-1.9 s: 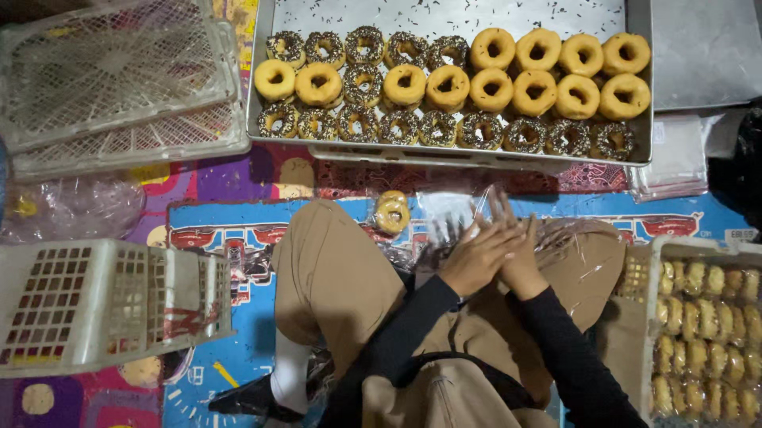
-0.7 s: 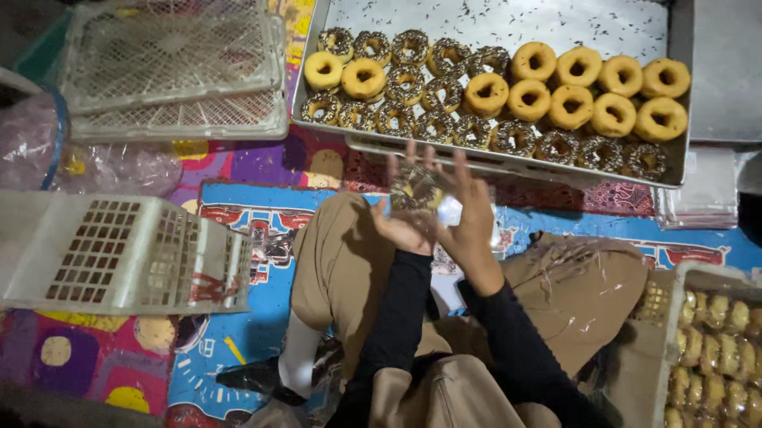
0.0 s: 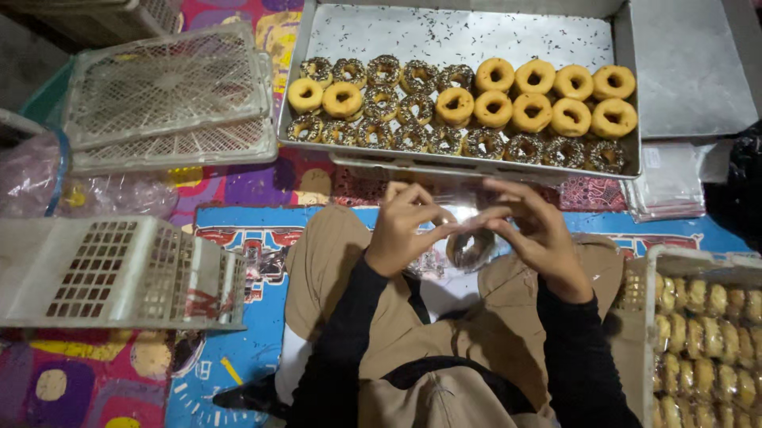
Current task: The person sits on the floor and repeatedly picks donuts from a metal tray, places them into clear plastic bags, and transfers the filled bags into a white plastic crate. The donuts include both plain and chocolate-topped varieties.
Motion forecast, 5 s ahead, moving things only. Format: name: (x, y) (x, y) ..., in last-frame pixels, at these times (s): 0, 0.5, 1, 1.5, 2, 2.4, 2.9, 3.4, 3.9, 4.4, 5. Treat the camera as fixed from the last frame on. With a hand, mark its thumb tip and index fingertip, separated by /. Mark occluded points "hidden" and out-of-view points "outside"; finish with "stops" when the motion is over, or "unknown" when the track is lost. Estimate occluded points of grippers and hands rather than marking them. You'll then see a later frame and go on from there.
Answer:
bagged donut: (400, 213) (400, 213) (400, 213) (400, 213) (455, 209) (538, 357) outside hidden hidden hidden hidden
chocolate sprinkle donut: (470, 245) (420, 242) (382, 240) (398, 226) (444, 226) (556, 343) outside hidden hidden hidden hidden
clear plastic bag: (469, 235) (439, 255) (383, 230) (397, 229) (444, 226) (548, 343) outside hidden hidden hidden hidden
clear plastic bag: hidden hidden hidden hidden hidden hidden hidden hidden (456, 225) (491, 244) (369, 205)
left hand: (451, 233)/(444, 222) (417, 240)/(420, 230) (366, 203)/(361, 208) (385, 230)/(370, 228) (449, 229)/(429, 199) (544, 384)/(553, 303) (574, 322)/(570, 264) (392, 231)/(377, 212) (371, 253)/(364, 238) (488, 244)/(497, 243) (339, 189)/(352, 186)
right hand: (476, 227)/(474, 185) (473, 235)/(469, 222) (397, 226)/(398, 224) (403, 237)/(411, 250) (440, 243)/(470, 212) (515, 365)/(554, 334) outside (641, 343)/(657, 329) (461, 215)/(465, 214) (488, 253)/(479, 230) (444, 113)/(449, 86)

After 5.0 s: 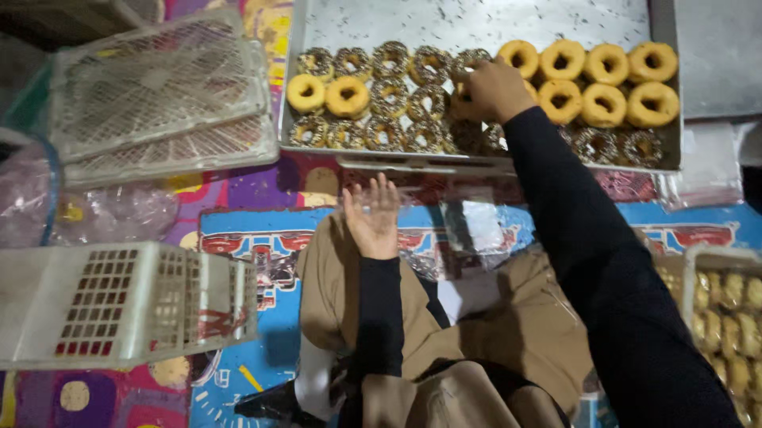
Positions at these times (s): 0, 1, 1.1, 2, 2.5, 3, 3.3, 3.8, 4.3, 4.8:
chocolate sprinkle donut: (473, 94) (464, 229) (473, 261) (439, 310) (384, 262) (412, 212) (408, 224) stops
chocolate sprinkle donut: (512, 96) (512, 96) (512, 96) (512, 96) (512, 96) (512, 96) (512, 96) (512, 96) (460, 202) (425, 205)
clear plastic bag: (376, 208) (481, 263) (488, 284) (468, 365) (385, 267) (412, 212) (408, 224) stops
clear plastic bag: hidden hidden hidden hidden hidden (463, 210) (495, 231) (407, 200) (404, 201) (426, 208)
left hand: (344, 194)/(357, 189) (434, 224)/(419, 187) (434, 217)/(447, 203) (421, 244)/(421, 236) (365, 257)/(359, 260) (413, 212)/(406, 199) (492, 226)/(498, 221) (386, 180)/(392, 178) (380, 188)/(388, 183) (415, 203)/(391, 173)
right hand: (453, 107)/(459, 76) (473, 231)/(500, 183) (477, 263)/(464, 214) (519, 242)/(523, 209) (407, 256)/(406, 266) (477, 216)/(481, 209) (505, 247)/(492, 226) (489, 127)/(501, 126) (469, 217)/(498, 169) (442, 230)/(466, 187)

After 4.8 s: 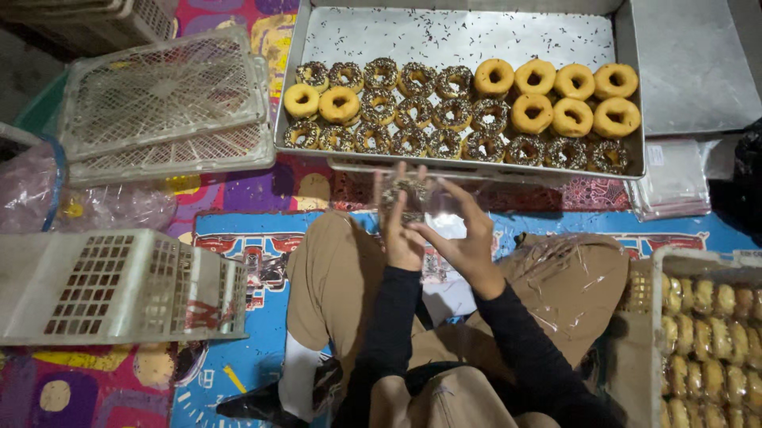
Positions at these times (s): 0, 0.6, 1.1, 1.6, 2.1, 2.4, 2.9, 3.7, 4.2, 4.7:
chocolate sprinkle donut: (407, 197) (450, 255) (456, 269) (393, 253) (372, 254) (389, 227) (400, 222) hidden hidden hidden
chocolate sprinkle donut: (531, 114) (531, 114) (531, 114) (531, 114) (531, 114) (531, 114) (531, 114) (542, 107) (417, 191) (457, 263)
clear plastic bag: (407, 197) (451, 244) (456, 253) (393, 244) (372, 258) (387, 227) (400, 222) hidden hidden hidden
clear plastic bag: hidden hidden hidden hidden hidden (450, 218) (468, 230) (392, 196) (417, 193) (458, 250)
left hand: (398, 196)/(377, 169) (455, 226)/(450, 215) (443, 242)/(438, 231) (373, 206)/(375, 205) (355, 250)/(348, 250) (384, 220)/(376, 207) (470, 224)/(466, 212) (359, 183)/(378, 176) (389, 188)/(397, 162) (452, 211)/(450, 199)
right hand: (421, 217)/(441, 175) (478, 224)/(473, 194) (456, 255)/(455, 244) (467, 230)/(462, 194) (396, 253)/(397, 262) (453, 208)/(452, 203) (480, 240)/(471, 233) (515, 120)/(541, 82) (435, 216)/(457, 163) (469, 233)/(465, 181)

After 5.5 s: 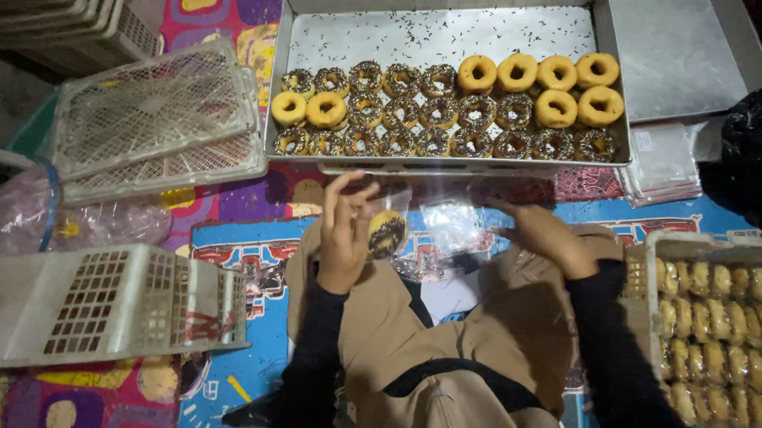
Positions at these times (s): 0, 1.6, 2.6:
chocolate sprinkle donut: (385, 233) (714, 366) hidden
clear plastic bag: (386, 222) (721, 367) hidden
left hand: (367, 200)/(368, 191) (559, 305)/(576, 292) (360, 239)/(376, 236)
right hand: (498, 220)/(498, 188) (679, 378)/(716, 363) (593, 272)/(616, 248)

